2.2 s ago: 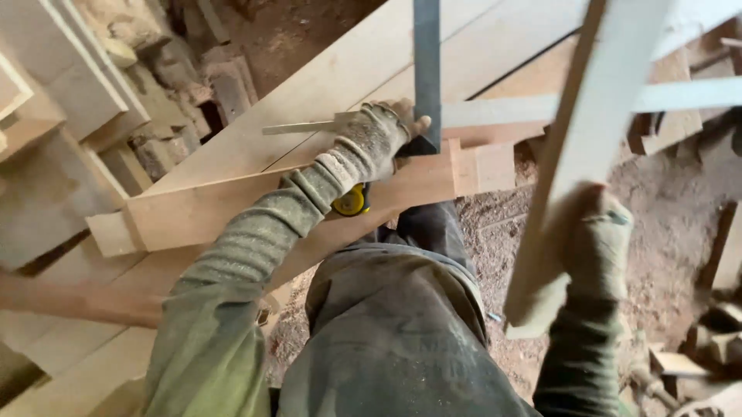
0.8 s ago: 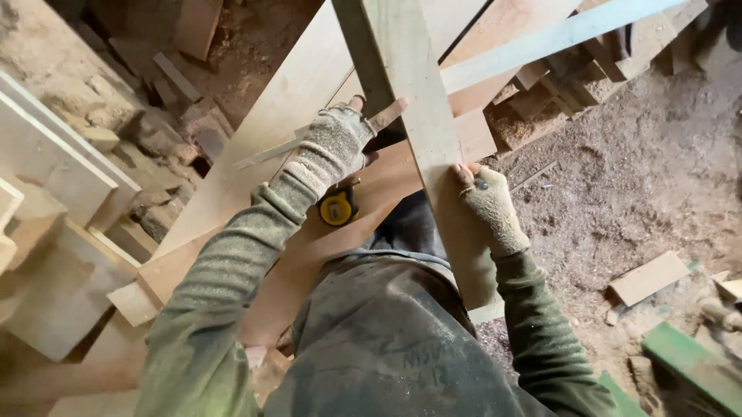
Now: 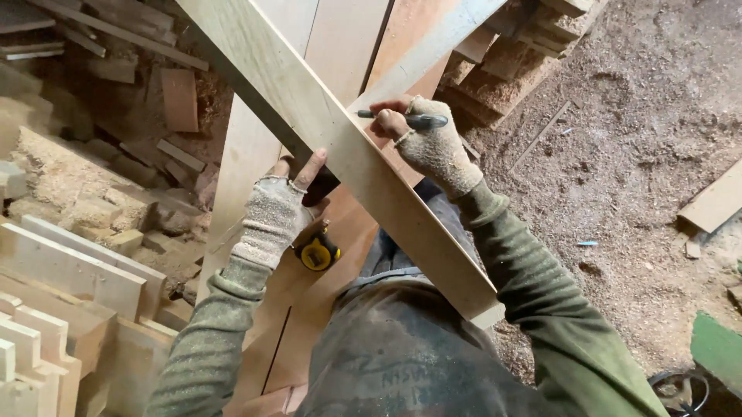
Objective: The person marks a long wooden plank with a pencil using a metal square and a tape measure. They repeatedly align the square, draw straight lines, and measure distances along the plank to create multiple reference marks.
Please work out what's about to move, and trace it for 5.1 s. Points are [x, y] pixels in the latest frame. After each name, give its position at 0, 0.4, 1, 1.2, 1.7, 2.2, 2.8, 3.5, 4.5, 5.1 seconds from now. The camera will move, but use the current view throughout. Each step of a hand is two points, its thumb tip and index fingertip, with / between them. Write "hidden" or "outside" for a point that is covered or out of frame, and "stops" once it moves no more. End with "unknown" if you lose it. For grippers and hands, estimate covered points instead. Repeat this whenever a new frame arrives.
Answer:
metal try square: [261, 110] [259, 110] [262, 112] [263, 112] [263, 113] [269, 111] [226, 174] outside [266, 403] hidden
dark marking pen: [400, 117] [388, 116] [402, 129] [393, 122] [396, 129] [420, 193] outside [290, 273] hidden [294, 240]
yellowish plank with short tenons: [330, 133] [326, 134] [328, 136] [328, 137] [326, 139] [297, 136] [307, 4] [185, 406] outside outside
left hand: [325, 206]/[322, 151] [324, 207]/[321, 153] [319, 203]/[320, 154] [322, 205]/[321, 154] [323, 208]/[322, 154] [323, 205]/[325, 151] [272, 255]/[240, 237] outside [257, 373]/[264, 362] [261, 381]/[282, 385]
right hand: [380, 113]/[370, 110] [369, 109]/[357, 110] [373, 120]/[363, 125] [366, 112]/[354, 115] [366, 122]/[361, 129] [374, 206]/[386, 192] [472, 53]/[510, 29] [311, 301]/[309, 277] [259, 361]/[240, 348] [338, 278]/[301, 267]

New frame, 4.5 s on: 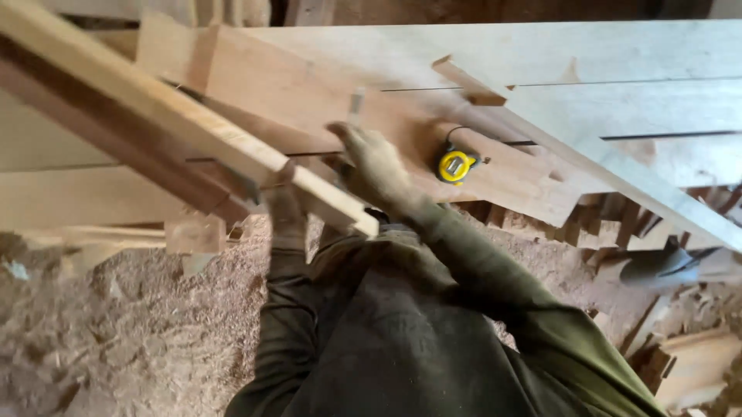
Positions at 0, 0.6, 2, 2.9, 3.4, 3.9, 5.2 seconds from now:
metal try square: [240, 183] hidden hidden [212, 90] stops
dark marking pen: hidden [465, 136] [668, 249] [649, 272] [580, 195] [571, 193] [706, 220]
yellow tape measure: [456, 164] [464, 157] [640, 119] stops
yellowish plank with short tenons: [151, 98] [188, 124] [238, 106] stops
reddish plank with long tenons: [342, 116] [342, 116] [342, 116] [421, 164] [440, 171] [437, 172] [532, 171]
pale marked plank with long tenons: [620, 168] [620, 168] [620, 168] [620, 168] [620, 168] [628, 152] [614, 159]
left hand: [292, 158]/[286, 154] [260, 162]/[242, 184] [340, 146]/[328, 151] [407, 149]/[415, 135] [576, 185]/[581, 134] [633, 141]/[619, 119] [507, 145]/[533, 57]
right hand: [327, 157]/[328, 127] [435, 192]/[445, 155] [666, 227]/[652, 229] [634, 256]/[624, 264] [542, 220]/[562, 197] [541, 219]/[559, 199] [650, 224]/[663, 218]

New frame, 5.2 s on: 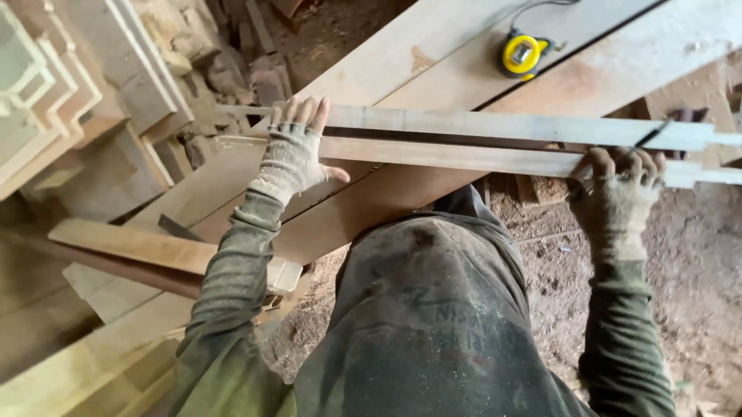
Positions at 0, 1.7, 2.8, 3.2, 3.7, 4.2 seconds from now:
dark marking pen: [649, 137] hidden hidden hidden hidden [735, 168]
pale marked plank with long tenons: [487, 125] [467, 128] [460, 126] [463, 128] [466, 121] [482, 124]
left hand: [349, 177]/[325, 100] [288, 166]/[281, 164] [289, 163]/[283, 157] [287, 162]/[282, 159] [286, 164]/[283, 155] [284, 168]/[277, 164]
right hand: [583, 170]/[588, 159] [727, 160]/[730, 154] [721, 132]/[711, 130] [728, 131]/[713, 128] [687, 125]/[704, 128] [717, 143]/[718, 129]

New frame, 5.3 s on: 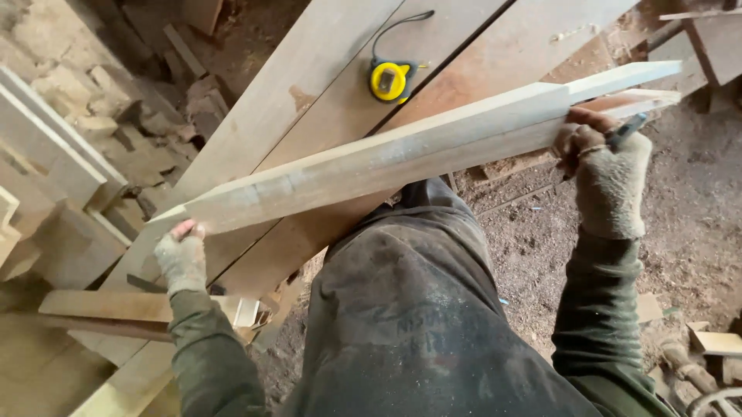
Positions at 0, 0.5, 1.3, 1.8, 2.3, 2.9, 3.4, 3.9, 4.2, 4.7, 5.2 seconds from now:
metal try square: [147, 285] [147, 285] [147, 285] [147, 285] [171, 291] [136, 318] [198, 199] [221, 172] [226, 166] stops
dark marking pen: [624, 132] hidden hidden [261, 288] [256, 306] [226, 330] [273, 265] [268, 241] [270, 237] [275, 234] [276, 233]
yellowish plank with short tenons: [139, 307] [139, 307] [139, 307] [137, 315] [119, 274] stops
reddish plank with long tenons: [406, 171] [393, 166] [390, 156] stops
pale marked plank with long tenons: [400, 147] [382, 145] [379, 138] stops
left hand: [197, 228]/[196, 223] [204, 221]/[199, 216] [171, 282]/[168, 280] [192, 298]/[197, 298] [190, 294]/[184, 304] [131, 353]/[144, 323] [211, 227]/[205, 209] [249, 265]/[241, 202] [251, 253]/[246, 199] stops
right hand: [581, 131]/[564, 115] [596, 111]/[592, 132] unknown

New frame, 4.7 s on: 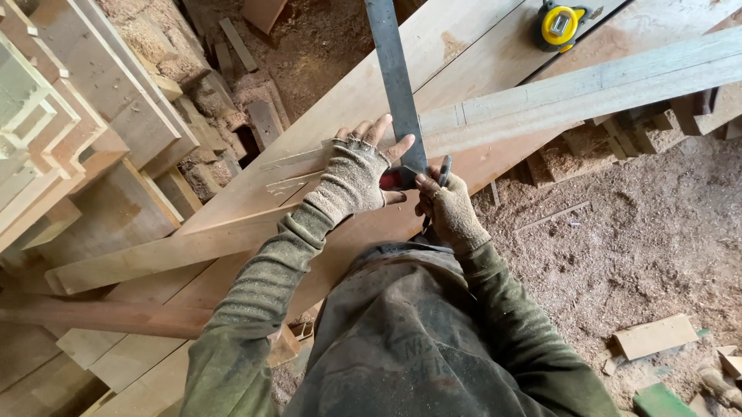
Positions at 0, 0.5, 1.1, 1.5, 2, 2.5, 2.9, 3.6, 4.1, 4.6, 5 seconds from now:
metal try square: [399, 93] [401, 94] [398, 95] [395, 98] [392, 99] [393, 101] [397, 96] [447, 77] [454, 74] stops
dark marking pen: [443, 176] [444, 175] [474, 174] [446, 147] [464, 180] [457, 166] [448, 187] [492, 168] [497, 165] stops
left hand: [401, 200]/[411, 137] [401, 199]/[412, 135] [399, 199]/[413, 137] [397, 196]/[413, 136] [398, 197]/[412, 136] [398, 198]/[412, 137] [401, 198]/[413, 137] [436, 189]/[451, 127] stops
right hand: [416, 175]/[415, 178] [417, 174]/[417, 177] [459, 161]/[452, 153] [435, 135]/[431, 124] [443, 159]/[434, 159] [437, 150]/[429, 151] [427, 173]/[418, 169] [463, 162]/[456, 156] stops

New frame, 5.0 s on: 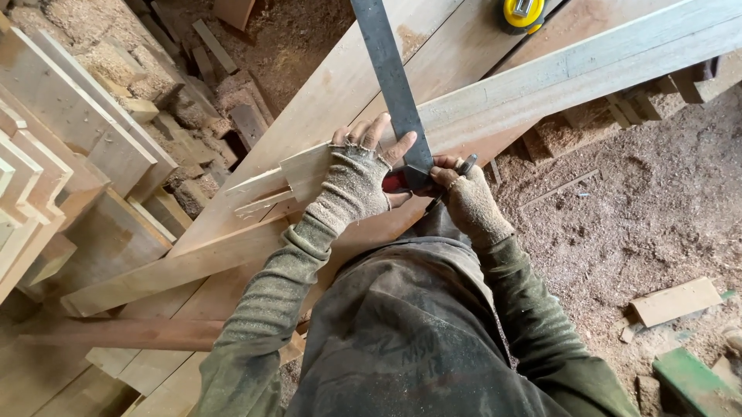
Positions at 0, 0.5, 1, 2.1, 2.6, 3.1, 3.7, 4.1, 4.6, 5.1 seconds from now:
metal try square: [395, 93] [395, 92] [396, 92] [400, 98] [399, 97] [401, 100] [395, 121] [350, 222] [361, 234] [321, 256]
dark marking pen: [464, 168] [464, 167] [466, 166] [447, 151] [468, 184] [469, 183] [458, 201] [461, 237] [425, 212] [568, 159]
left hand: [406, 196]/[413, 134] [405, 194]/[414, 134] [408, 195]/[415, 135] [405, 194]/[415, 135] [402, 200]/[413, 136] [402, 201]/[413, 137] [419, 205]/[409, 181] [422, 247]/[397, 231] [352, 230]/[371, 227] [315, 247]/[342, 255]
right hand: [431, 170]/[423, 163] [429, 169]/[422, 164] [431, 169]/[423, 163] [439, 140]/[431, 124] [449, 159]/[434, 154] [446, 165]/[436, 165] [431, 199]/[427, 203] [430, 238]/[419, 227] [425, 214]/[412, 203] [527, 151]/[524, 123]

